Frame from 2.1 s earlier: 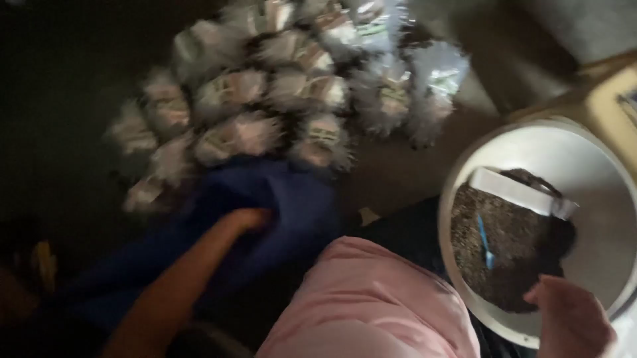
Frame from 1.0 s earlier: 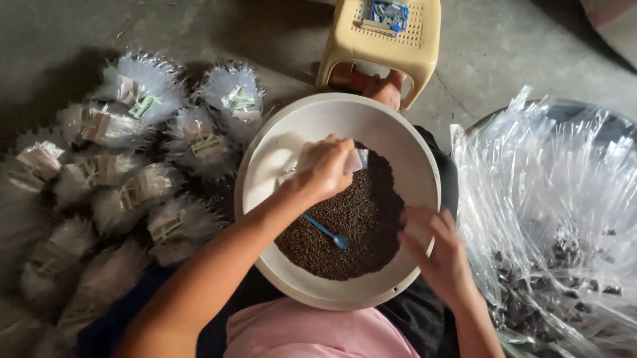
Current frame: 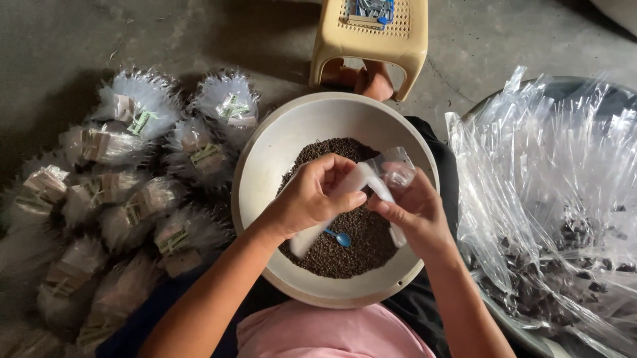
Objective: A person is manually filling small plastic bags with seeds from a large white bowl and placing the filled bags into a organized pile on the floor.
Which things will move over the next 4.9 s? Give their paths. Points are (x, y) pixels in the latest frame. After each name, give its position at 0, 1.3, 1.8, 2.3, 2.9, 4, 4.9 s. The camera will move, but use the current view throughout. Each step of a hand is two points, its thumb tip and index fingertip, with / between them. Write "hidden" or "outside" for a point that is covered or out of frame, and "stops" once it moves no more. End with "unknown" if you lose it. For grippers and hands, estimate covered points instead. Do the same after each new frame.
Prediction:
bundle of empty clear plastic bags: (360, 177) (359, 187) (357, 183) (340, 177) (350, 181) (352, 195) (350, 176)
left hand: (366, 201)/(362, 179) (376, 203)/(365, 180) (354, 209)/(361, 183) (334, 167)/(342, 158) (326, 177)/(334, 158) (370, 218)/(361, 191) (350, 163)/(353, 173)
right hand: (375, 205)/(386, 162) (364, 212)/(373, 175) (367, 213)/(386, 174) (377, 224)/(381, 188) (414, 190)/(416, 160) (378, 205)/(378, 199) (378, 165)/(367, 164)

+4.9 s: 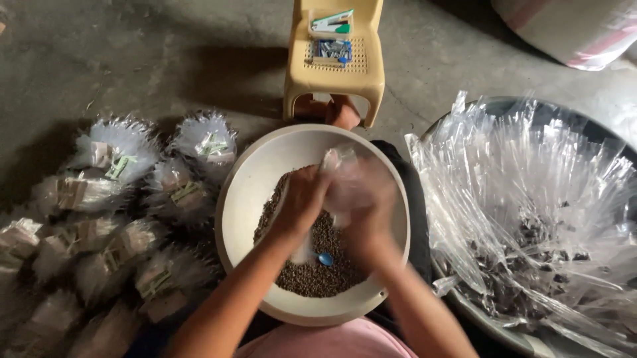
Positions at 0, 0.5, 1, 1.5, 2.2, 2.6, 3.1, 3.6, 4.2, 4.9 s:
bundle of empty clear plastic bags: (323, 189) (337, 201) (319, 191) (332, 203) (340, 195) (357, 176) (320, 178) (331, 175) (341, 166) (341, 166)
left hand: (324, 178)/(328, 188) (330, 226)/(343, 196) (319, 162)/(319, 179) (333, 198)/(336, 199) (328, 177)/(321, 182) (356, 151)/(350, 153) (319, 155)/(313, 162) (326, 158)/(318, 158) (320, 181)/(308, 162) (248, 140)/(235, 132)
right hand: (348, 178)/(339, 179) (350, 180)/(353, 188) (330, 195)/(339, 209) (340, 154)/(355, 169) (364, 157)/(363, 160) (340, 194)/(345, 170) (378, 180)/(378, 159) (358, 200)/(348, 170) (457, 271)/(462, 241) (432, 221)/(447, 197)

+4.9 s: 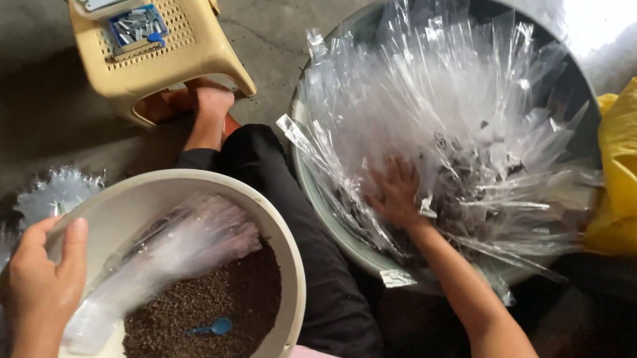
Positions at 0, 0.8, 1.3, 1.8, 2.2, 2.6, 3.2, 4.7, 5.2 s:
small blue plastic spoon: (212, 327) (212, 327) (212, 327) (212, 327) (219, 328) (227, 329) (242, 330) hidden hidden
left hand: (77, 233)/(56, 227) (80, 242)/(57, 233) (96, 234)/(66, 225) (127, 204)/(93, 188) (195, 250)/(183, 240) (131, 245)/(134, 243) outside outside outside/(138, 348)
right hand: (364, 198)/(369, 167) (409, 149)/(432, 116) (447, 154)/(449, 133) (513, 135)/(522, 116) (206, 344)/(189, 329) (226, 329)/(224, 327) (236, 326)/(229, 303) outside outside

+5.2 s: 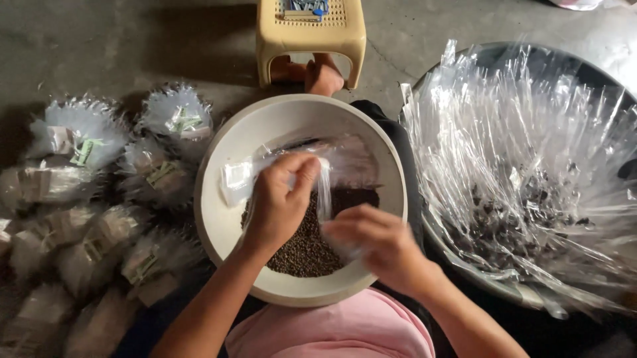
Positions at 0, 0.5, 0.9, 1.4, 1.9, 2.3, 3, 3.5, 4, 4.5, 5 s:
small blue plastic spoon: hidden hidden (387, 181) (384, 195) hidden hidden (443, 205) (311, 204) (384, 169) hidden hidden
small clear plastic bag: (324, 194) (345, 189) (366, 179) (343, 202) (343, 212) (319, 169) hidden hidden hidden hidden hidden
small clear plastic bag: hidden hidden hidden hidden hidden hidden (331, 133) (331, 187) (336, 233) (328, 171) (338, 177)
left hand: (316, 159)/(322, 168) (347, 188)/(343, 167) (352, 197)/(372, 191) (343, 198)/(341, 190) (342, 214)/(339, 209) (270, 98)/(275, 104) (331, 129)/(331, 133) (339, 203)/(330, 192) (344, 245)/(330, 236) (350, 183)/(329, 169) (308, 167)/(309, 171)
right hand: (364, 241)/(334, 233) (355, 233)/(327, 242) (371, 179)/(371, 182) (364, 206)/(361, 197) (347, 214)/(349, 225) (368, 226)/(364, 226) (463, 183)/(441, 187) (348, 194)/(338, 191) (378, 163)/(368, 176) (367, 199)/(354, 183) (401, 186)/(392, 203)

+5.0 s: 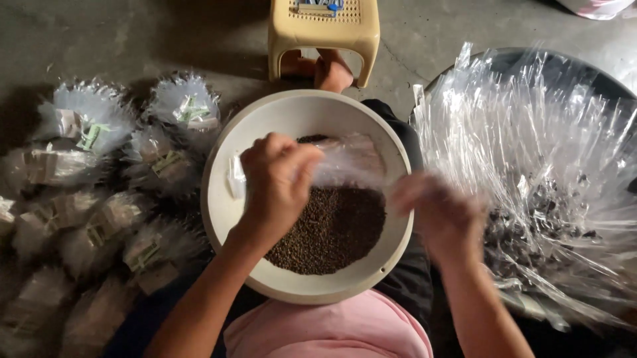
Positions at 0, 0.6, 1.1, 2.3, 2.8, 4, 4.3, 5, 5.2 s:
small blue plastic spoon: hidden hidden hidden hidden (386, 204) (394, 181) (397, 174) hidden hidden
small clear plastic bag: (353, 174) (341, 195) (356, 195) hidden hidden hidden hidden hidden hidden
small clear plastic bag: hidden hidden hidden hidden (348, 161) (319, 186) (349, 226) (368, 195) (383, 166)
left hand: (324, 163)/(325, 166) (338, 181)/(344, 179) (356, 201)/(352, 204) (354, 165)/(359, 166) (357, 166)/(356, 165) (344, 211)/(285, 179) (362, 241)/(347, 225) (383, 220)/(372, 178) (338, 173)/(338, 176)
right hand: (418, 186)/(407, 203) (349, 194)/(351, 190) (354, 200)/(356, 184) (464, 192)/(478, 181) (406, 183)/(397, 171) (355, 187)/(347, 174) (400, 158)/(387, 167) (394, 188)/(386, 188) (442, 165)/(440, 181)

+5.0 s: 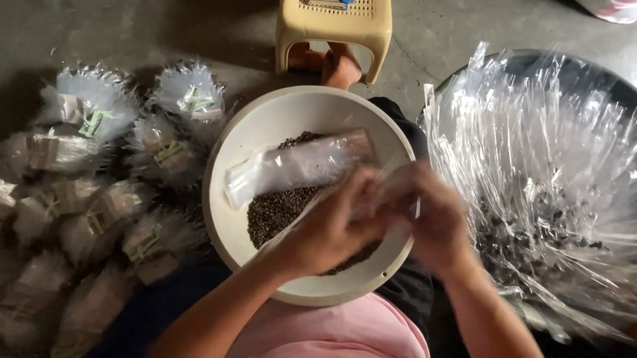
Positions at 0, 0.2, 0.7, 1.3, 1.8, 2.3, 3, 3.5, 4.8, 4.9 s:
small clear plastic bag: (378, 199) (394, 169) (369, 166) (373, 183) (362, 161) (489, 207) hidden hidden hidden hidden
small clear plastic bag: hidden hidden hidden hidden hidden hidden (352, 167) (332, 180) (375, 203) (398, 202)
left hand: (393, 226)/(384, 182) (347, 174)/(347, 178) (350, 192)/(369, 191) (369, 209)/(365, 199) (350, 121)/(349, 137) (353, 187)/(365, 174) (366, 170)/(366, 171) (367, 177)/(369, 168) (408, 223)/(393, 178) (399, 241)/(391, 194)
right hand: (404, 192)/(397, 192) (457, 171)/(452, 187) (376, 172)/(381, 176) (379, 195)/(375, 190) (378, 207)/(372, 216) (479, 203)/(485, 200) (352, 185)/(348, 188) (356, 192)/(349, 174) (362, 224)/(362, 190) (399, 205)/(399, 196)

